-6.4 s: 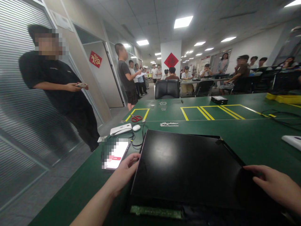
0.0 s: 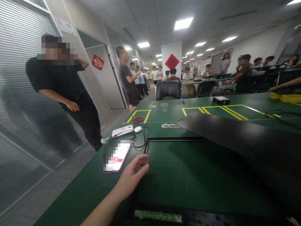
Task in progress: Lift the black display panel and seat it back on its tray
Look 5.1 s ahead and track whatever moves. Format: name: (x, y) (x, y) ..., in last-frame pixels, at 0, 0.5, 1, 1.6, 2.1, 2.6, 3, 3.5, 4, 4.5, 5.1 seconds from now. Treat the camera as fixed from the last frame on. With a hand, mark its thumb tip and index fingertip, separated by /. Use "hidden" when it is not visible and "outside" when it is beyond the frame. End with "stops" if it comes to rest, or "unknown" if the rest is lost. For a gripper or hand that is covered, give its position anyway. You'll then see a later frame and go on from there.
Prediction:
black display panel: hidden (215, 158) (194, 164) (186, 166) (188, 168) (192, 167) (193, 166) stops
left hand: (148, 164)/(149, 158) (138, 152)/(147, 151) (132, 155)/(136, 147) (131, 155)/(133, 146) (137, 158)/(137, 149) (144, 157)/(145, 149) (148, 159)/(148, 148) (150, 159)/(149, 148) (149, 159)/(149, 148) (150, 160)/(149, 149) (152, 161)/(152, 150)

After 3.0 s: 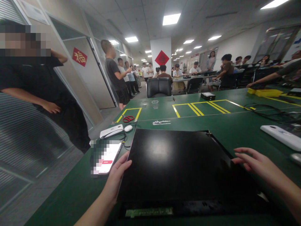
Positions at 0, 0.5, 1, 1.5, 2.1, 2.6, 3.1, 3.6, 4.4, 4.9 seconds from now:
left hand: (134, 159)/(135, 147) (136, 159)/(136, 148) (135, 158)/(136, 147) (137, 160)/(137, 148) (138, 161)/(139, 150) (139, 162)/(140, 150) (138, 161)/(137, 150) (135, 162)/(135, 152) (139, 169)/(138, 160) (139, 172)/(138, 160)
right hand: (234, 152)/(234, 150) (235, 153)/(236, 151) (234, 153)/(236, 154) (231, 156)/(233, 161) (230, 158)/(232, 162) stops

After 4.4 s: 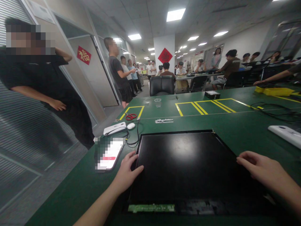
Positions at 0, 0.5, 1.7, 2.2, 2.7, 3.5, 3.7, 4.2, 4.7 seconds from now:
left hand: (142, 165)/(141, 156) (142, 168)/(141, 156) (134, 203)/(153, 184) (133, 203)/(152, 185) (134, 202)/(153, 185) (135, 201)/(154, 186) (136, 200)/(153, 184) (130, 166)/(130, 168) (131, 168)/(131, 173)
right hand: (237, 156)/(238, 163) (237, 156)/(237, 163) (235, 158)/(235, 162) (234, 158)/(235, 162) (233, 158)/(234, 162) (234, 158)/(235, 163) (235, 158)/(235, 162) (239, 159)/(238, 159) (242, 165)/(236, 159)

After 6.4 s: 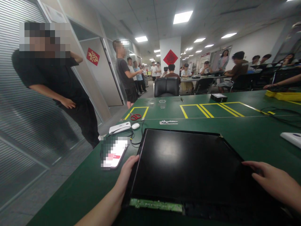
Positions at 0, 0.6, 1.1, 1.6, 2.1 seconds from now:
left hand: (141, 155)/(136, 162) (143, 157)/(137, 152) (145, 158)/(141, 155) (145, 156)/(142, 155) (145, 155)/(144, 154)

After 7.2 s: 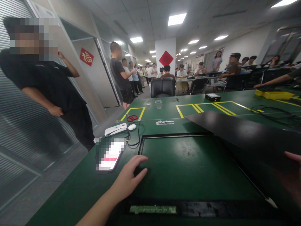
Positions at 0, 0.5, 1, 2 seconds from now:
black display panel: hidden (211, 145) (189, 162) (183, 162)
left hand: (146, 168)/(149, 160) (131, 149)/(139, 148) (129, 157)/(133, 144) (137, 157)/(135, 147)

